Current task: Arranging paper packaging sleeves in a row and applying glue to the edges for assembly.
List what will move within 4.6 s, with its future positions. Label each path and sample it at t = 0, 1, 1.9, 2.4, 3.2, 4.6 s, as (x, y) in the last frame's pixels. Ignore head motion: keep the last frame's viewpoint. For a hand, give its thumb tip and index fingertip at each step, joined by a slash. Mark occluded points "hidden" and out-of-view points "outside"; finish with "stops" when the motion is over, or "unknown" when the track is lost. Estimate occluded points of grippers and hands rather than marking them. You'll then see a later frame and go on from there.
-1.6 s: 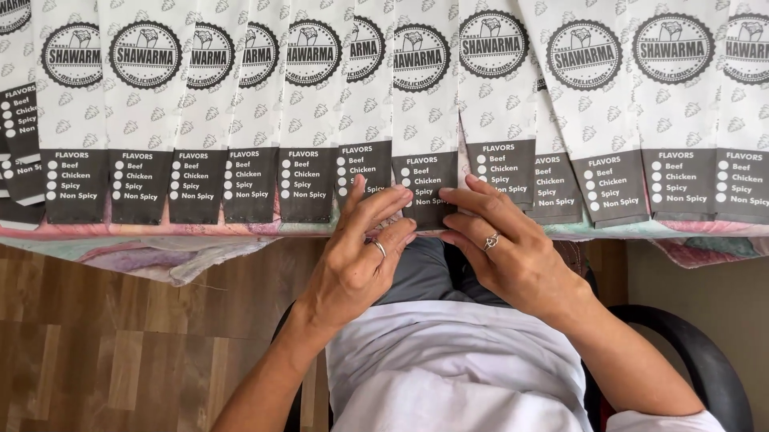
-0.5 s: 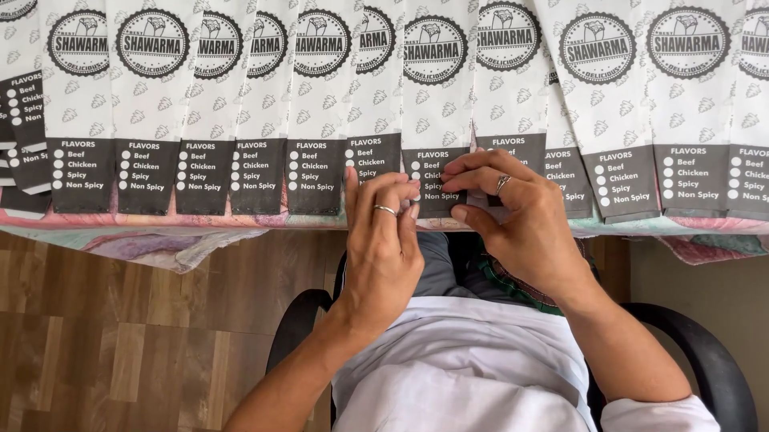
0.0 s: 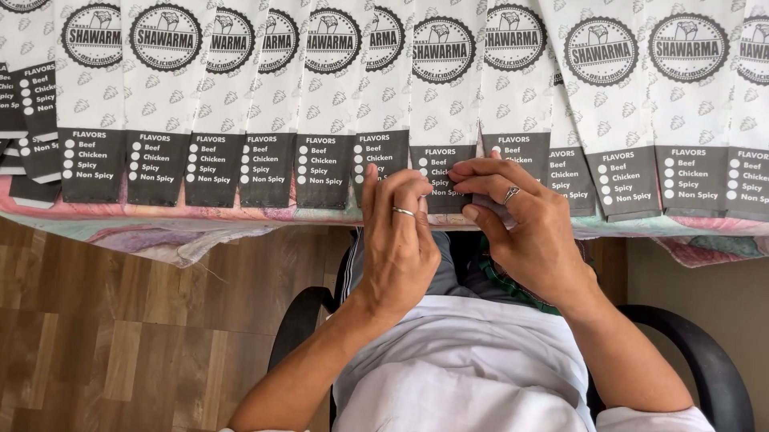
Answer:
white and black shawarma paper sleeve: (383, 85) (381, 99) (382, 100) (383, 102) (386, 98) (393, 97)
left hand: (409, 200)/(430, 189) (360, 219)/(361, 208) (355, 208)/(360, 212) (355, 208)/(347, 196) (353, 203)/(346, 185) (297, 215)/(298, 197)
right hand: (469, 206)/(457, 191) (398, 220)/(396, 207) (404, 204)/(403, 213) (381, 204)/(387, 190) (396, 206)/(390, 190) (325, 225)/(320, 203)

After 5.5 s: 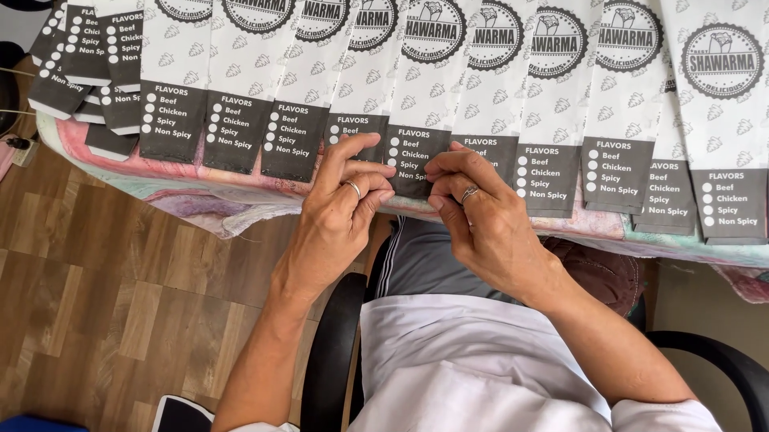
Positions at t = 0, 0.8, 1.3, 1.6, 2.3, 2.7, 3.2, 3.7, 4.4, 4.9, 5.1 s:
left hand: (386, 185)/(384, 190) (380, 185)/(384, 189) (388, 184)/(373, 185) (383, 185)/(376, 177) (371, 190)/(378, 166) (542, 281)/(557, 272) (561, 279)/(558, 256) (538, 269)/(552, 266) (542, 282)/(526, 276) (432, 302)/(377, 300) (315, 217)/(304, 204)
right hand: (438, 193)/(437, 197) (432, 191)/(431, 194) (439, 193)/(440, 182) (417, 190)/(426, 175) (445, 195)/(434, 178) (601, 316)/(597, 279) (576, 271)/(590, 263) (599, 289)/(601, 282) (595, 287)/(608, 291) (562, 296)/(568, 278) (412, 248)/(409, 224)

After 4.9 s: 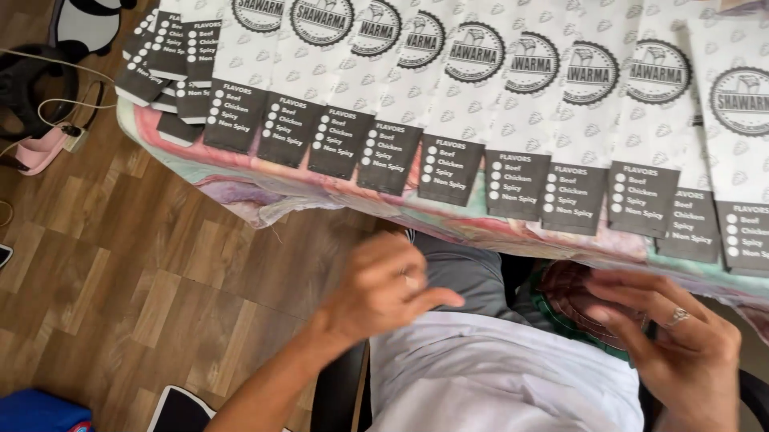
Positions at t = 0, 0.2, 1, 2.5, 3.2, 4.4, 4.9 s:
white and black shawarma paper sleeve: (406, 82) (406, 82) (408, 85) (410, 85) (425, 87) stops
white and black shawarma paper sleeve: (359, 68) (359, 68) (359, 68) (359, 68) (375, 74) stops
left hand: (466, 298)/(413, 291) (363, 207)/(358, 192) (360, 184)/(363, 185) (346, 161)/(360, 154) (322, 177)/(322, 156) (333, 166)/(324, 157) (320, 159)/(315, 146)
right hand: (592, 307)/(598, 289) (456, 241)/(455, 218) (391, 189)/(394, 190) (405, 189)/(407, 178) (349, 186)/(352, 170) (375, 181)/(376, 172) (374, 181)/(375, 170)

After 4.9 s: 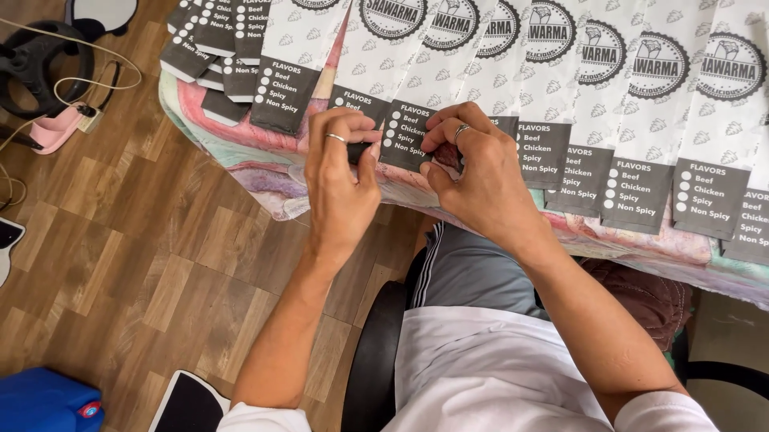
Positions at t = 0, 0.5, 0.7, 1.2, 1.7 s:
white and black shawarma paper sleeve: (433, 64) (452, 64) stops
left hand: (371, 144)/(371, 130) (330, 162)/(330, 132) (339, 160)/(341, 134) (344, 152)/(343, 154) (347, 149)/(333, 142)
right hand: (424, 169)/(427, 158) (407, 164)/(390, 148) (361, 169)/(360, 152) (372, 161)/(380, 164) (376, 153)/(387, 150)

